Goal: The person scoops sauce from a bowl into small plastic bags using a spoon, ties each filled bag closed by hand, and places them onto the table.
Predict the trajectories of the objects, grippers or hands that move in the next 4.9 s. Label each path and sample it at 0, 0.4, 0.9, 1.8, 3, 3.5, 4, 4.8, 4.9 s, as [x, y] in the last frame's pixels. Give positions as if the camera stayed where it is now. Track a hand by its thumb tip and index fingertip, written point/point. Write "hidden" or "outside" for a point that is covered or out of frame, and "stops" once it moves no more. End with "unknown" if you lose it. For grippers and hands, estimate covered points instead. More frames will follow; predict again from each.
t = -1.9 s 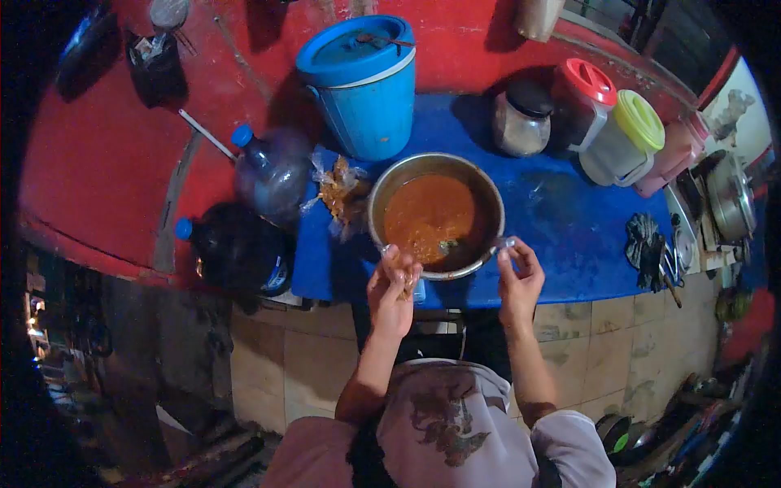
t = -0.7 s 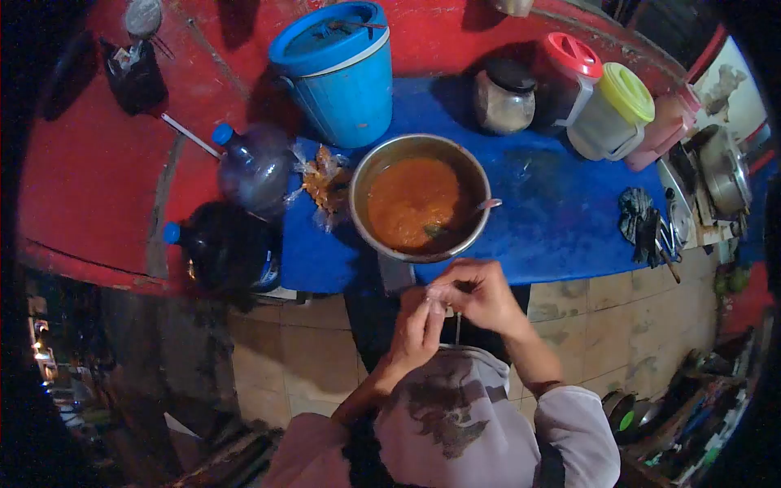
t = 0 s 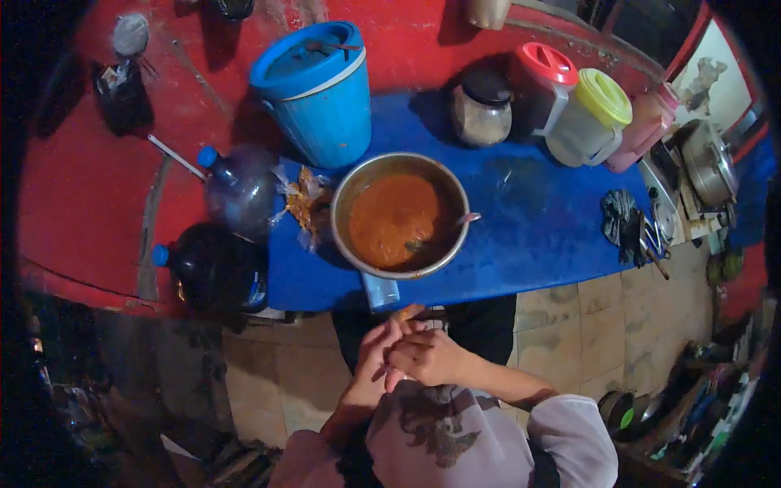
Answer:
small clear plastic sauce bag: [409, 316] [395, 314] [426, 329] [402, 326] [323, 258] stops
small clear plastic sauce bag: hidden hidden hidden hidden [383, 298] [383, 303] [388, 306] [388, 322] [388, 324]
left hand: [399, 325]/[413, 321] [386, 320]/[389, 311] [414, 331]/[414, 324] [385, 338]/[383, 331] [377, 305]/[378, 299] [378, 312]/[382, 298] [376, 307]/[375, 299] [377, 314]/[380, 317] [376, 313]/[376, 318]
right hand: [394, 373]/[397, 360] [452, 329]/[445, 344] [421, 314]/[420, 313] [388, 322]/[387, 329] [396, 312]/[397, 308] [402, 316]/[399, 308] [395, 314]/[398, 301] [398, 315]/[392, 322] [405, 313]/[395, 312]

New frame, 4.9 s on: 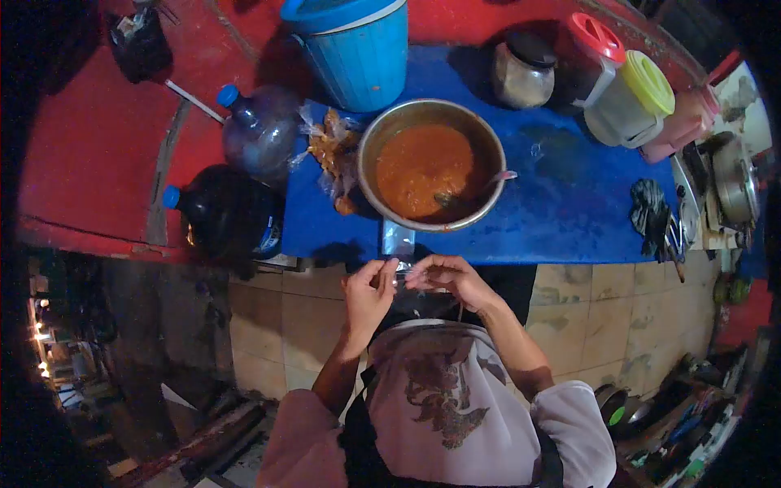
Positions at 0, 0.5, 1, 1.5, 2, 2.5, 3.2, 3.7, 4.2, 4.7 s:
metal spoon: [478, 185] [478, 185] [478, 185] [478, 185] [478, 185] [478, 185] [478, 185] [469, 175] [444, 155] [424, 222]
small clear plastic sauce bag: [409, 279] [407, 274] [433, 284] [443, 282] [438, 296] [429, 300] [431, 277] [386, 235] [404, 217] [404, 210]
left hand: [396, 266]/[396, 272] [362, 261]/[366, 265] [427, 287]/[424, 282] [435, 289]/[436, 283] [420, 281]/[427, 289] [406, 297]/[427, 294] [445, 291]/[451, 264] [364, 243]/[380, 224] [418, 219]/[400, 191] [419, 204]/[410, 187]
right hand: [428, 269]/[417, 267] [444, 264]/[443, 266] [434, 289]/[441, 287] [444, 292]/[450, 286] [458, 293]/[448, 290] [453, 276]/[449, 253] [451, 310]/[454, 292] [483, 148]/[483, 153] [470, 111]/[469, 123] [445, 233]/[451, 232]

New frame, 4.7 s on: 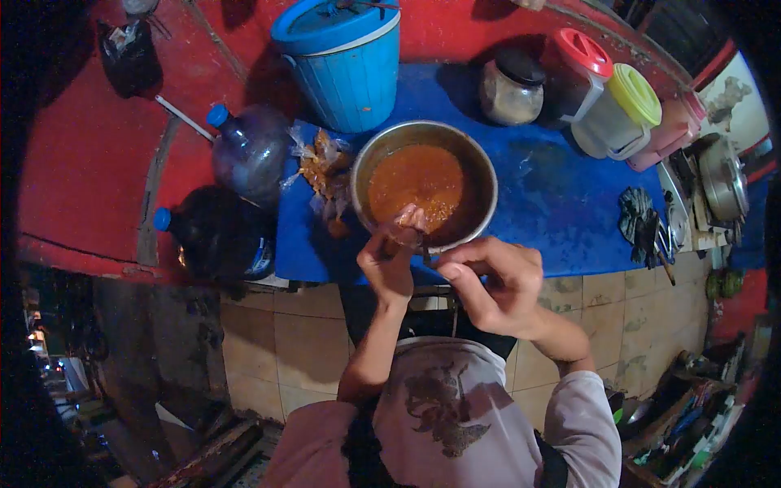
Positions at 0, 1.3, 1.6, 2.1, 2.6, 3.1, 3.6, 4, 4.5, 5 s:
metal spoon: [423, 250] [464, 218] stops
small clear plastic sauce bag: [400, 235] [421, 288] [437, 286] [460, 290] [404, 289] [427, 316] [421, 306] [401, 307] [357, 273] [343, 238]
left hand: [415, 230]/[406, 212] [417, 291]/[415, 285] [443, 294]/[443, 282] [439, 302]/[446, 295] [407, 303]/[410, 302] [417, 321]/[418, 305] [403, 309]/[401, 301] [398, 314]/[396, 304] [330, 267]/[326, 260] [390, 283]/[389, 271]
right hand: [446, 264]/[451, 261] [438, 286]/[433, 279] [445, 291]/[437, 272] [456, 283]/[437, 281] [414, 351]/[422, 336] [432, 314]/[432, 315] [407, 311]/[409, 303] [401, 301]/[399, 304] [380, 288]/[385, 264] [407, 293]/[402, 283]

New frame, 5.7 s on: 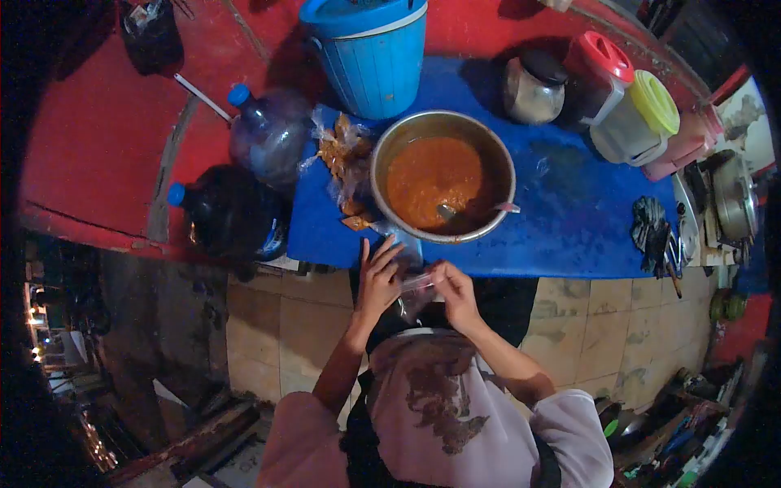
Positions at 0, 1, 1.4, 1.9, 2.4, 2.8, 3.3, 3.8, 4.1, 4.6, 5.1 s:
metal spoon: [481, 210] [481, 210] [481, 210] [481, 210] [481, 210] [481, 210] [481, 210] [481, 210] [484, 186] [463, 171] [462, 211]
small clear plastic sauce bag: [415, 292] [425, 275] [441, 291] [441, 310] [436, 301] [432, 295] [426, 287] [403, 278] [391, 253] [405, 230] [398, 221]
left hand: [402, 270]/[405, 262] [388, 269]/[382, 271] [438, 301]/[436, 291] [424, 282]/[433, 295] [437, 318]/[445, 308] [409, 303]/[422, 287] [429, 296]/[424, 266] [400, 282]/[407, 258] [370, 258]/[379, 239] [409, 230]/[401, 211] [408, 212]/[398, 199]
right hand: [430, 282]/[430, 286] [457, 270]/[456, 275] [441, 301]/[454, 302] [461, 314]/[451, 315] [457, 289]/[464, 269] [453, 283]/[462, 269] [431, 327]/[433, 289] [518, 219]/[530, 215] [505, 166]/[506, 172] [494, 135]/[491, 140] [492, 220]/[496, 219]

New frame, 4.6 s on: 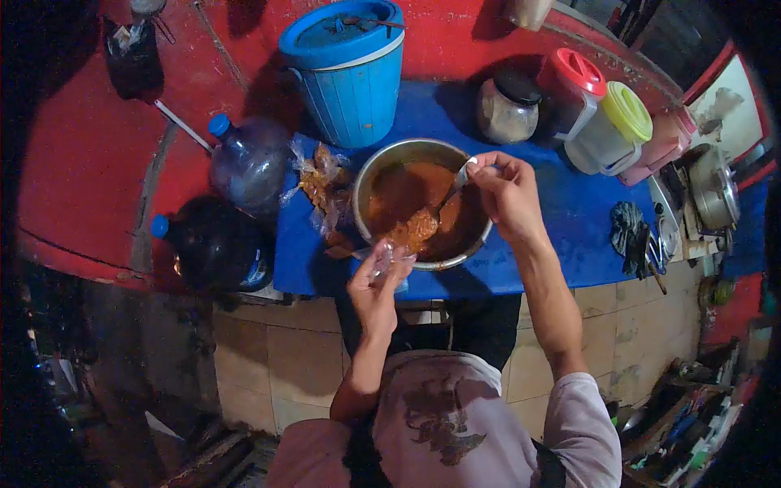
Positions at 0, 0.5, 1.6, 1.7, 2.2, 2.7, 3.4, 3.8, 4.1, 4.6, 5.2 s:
metal spoon: [444, 200] [446, 241] [472, 223] stops
small clear plastic sauce bag: [390, 260] [383, 252] [418, 303] [421, 311] [446, 315] [442, 320] [409, 306] [442, 332] [434, 324] [436, 317] [405, 326]
left hand: [395, 260]/[385, 241] [392, 242]/[382, 230] [430, 307]/[422, 301] [427, 313]/[422, 305] [442, 327]/[449, 324] [428, 330]/[430, 310] [425, 326]/[425, 312] [439, 334]/[443, 327] [433, 330]/[436, 323] [437, 320]/[438, 311] [396, 321]/[402, 322]
right hand: [473, 165]/[471, 170] [476, 249]/[479, 247] [436, 301]/[441, 281] [431, 318]/[432, 301] [452, 299]/[454, 301] [451, 315]/[450, 331] [450, 327]/[451, 324] [437, 312]/[437, 316] [431, 329]/[433, 320] [444, 321]/[439, 322] [429, 335]/[425, 334]

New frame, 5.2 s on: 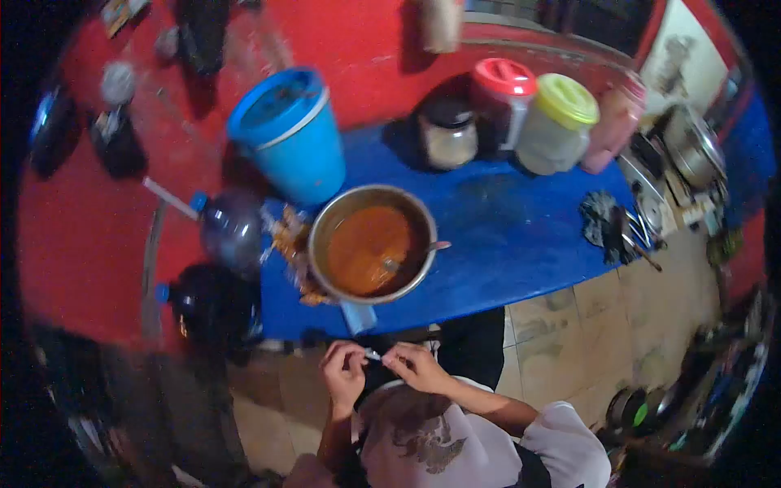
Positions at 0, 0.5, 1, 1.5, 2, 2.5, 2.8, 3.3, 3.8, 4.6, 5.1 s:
small clear plastic sauce bag: [372, 356] [300, 292] [316, 312] stops
small clear plastic sauce bag: hidden hidden hidden [373, 332] [385, 353] [382, 345] [387, 340] [383, 337] [395, 342] [395, 341] [393, 363]
left hand: [359, 351]/[363, 352] [317, 309]/[303, 296] [360, 330]/[358, 334] [369, 335]/[367, 332] [367, 341]/[355, 325] [352, 330]/[356, 335] [343, 328]/[348, 333] [335, 325]/[341, 327] [394, 336]/[388, 330] [397, 347]/[394, 344] [370, 335]/[383, 343]
right hand: [388, 361]/[387, 360] [366, 328]/[355, 319] [378, 329]/[371, 325] [383, 329]/[378, 326] [387, 332]/[391, 332] [399, 332]/[401, 331] [418, 322]/[416, 314] [418, 323]/[422, 331] [404, 340]/[401, 321] [400, 352]/[410, 350] [409, 352]/[403, 361]

